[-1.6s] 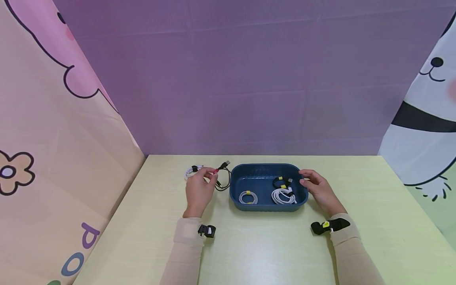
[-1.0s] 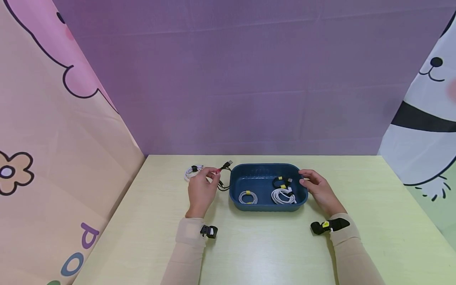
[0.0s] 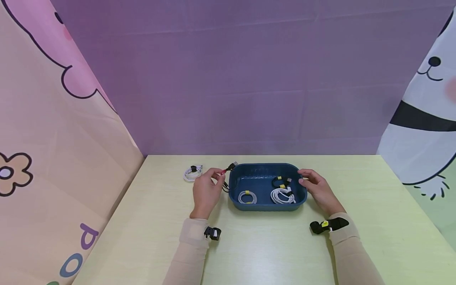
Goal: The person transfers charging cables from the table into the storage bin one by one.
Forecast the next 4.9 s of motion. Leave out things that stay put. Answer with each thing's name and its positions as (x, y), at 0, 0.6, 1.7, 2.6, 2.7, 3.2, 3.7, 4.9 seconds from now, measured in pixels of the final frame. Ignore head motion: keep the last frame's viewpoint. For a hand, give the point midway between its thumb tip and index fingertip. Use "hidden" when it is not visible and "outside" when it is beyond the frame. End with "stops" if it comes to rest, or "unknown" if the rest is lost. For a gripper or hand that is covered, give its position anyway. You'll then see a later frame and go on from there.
black coiled cable with red tie: (229, 179) (233, 179) (241, 181) (245, 181) (245, 181) (247, 179) stops
left hand: (217, 172) (221, 174) (228, 176) (230, 176) (231, 175) (234, 172) stops

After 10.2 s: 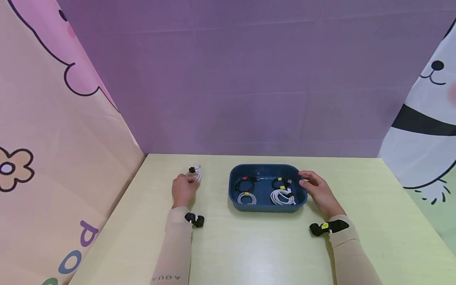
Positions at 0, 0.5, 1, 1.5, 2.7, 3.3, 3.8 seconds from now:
white coiled cable with black tie: (195, 173) (194, 174) (194, 174) (195, 173) (197, 167) (198, 165) (200, 163)
left hand: (193, 180) (193, 180) (193, 180) (194, 179) (196, 173) (197, 170) (199, 169)

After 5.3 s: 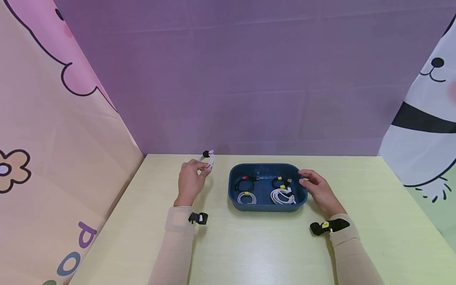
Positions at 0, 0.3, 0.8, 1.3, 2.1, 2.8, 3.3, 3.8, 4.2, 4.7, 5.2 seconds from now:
white coiled cable with black tie: (207, 160) (209, 160) (211, 158) (214, 158) (221, 159) (227, 161) (231, 163) (234, 164) (238, 165) (242, 168) (249, 172)
left hand: (205, 167) (206, 166) (208, 165) (211, 165) (217, 166) (223, 167) (226, 168) (229, 169) (231, 171) (235, 173) (241, 177)

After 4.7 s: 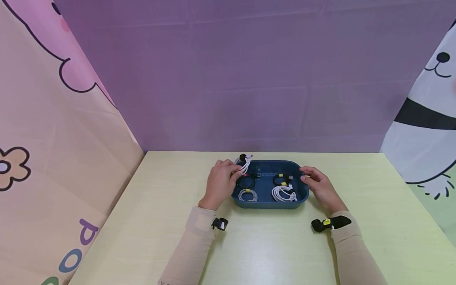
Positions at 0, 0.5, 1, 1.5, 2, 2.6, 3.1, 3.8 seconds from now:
white coiled cable with black tie: (243, 165) (250, 169) (255, 173) (259, 176) (262, 179) (264, 181) stops
left hand: (236, 170) (242, 174) (248, 178) (251, 181) (253, 184) (255, 186) stops

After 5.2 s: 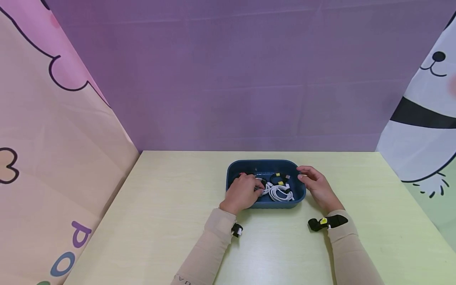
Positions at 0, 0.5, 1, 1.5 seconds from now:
left hand: (256, 188) (245, 175) (223, 164) (223, 169)

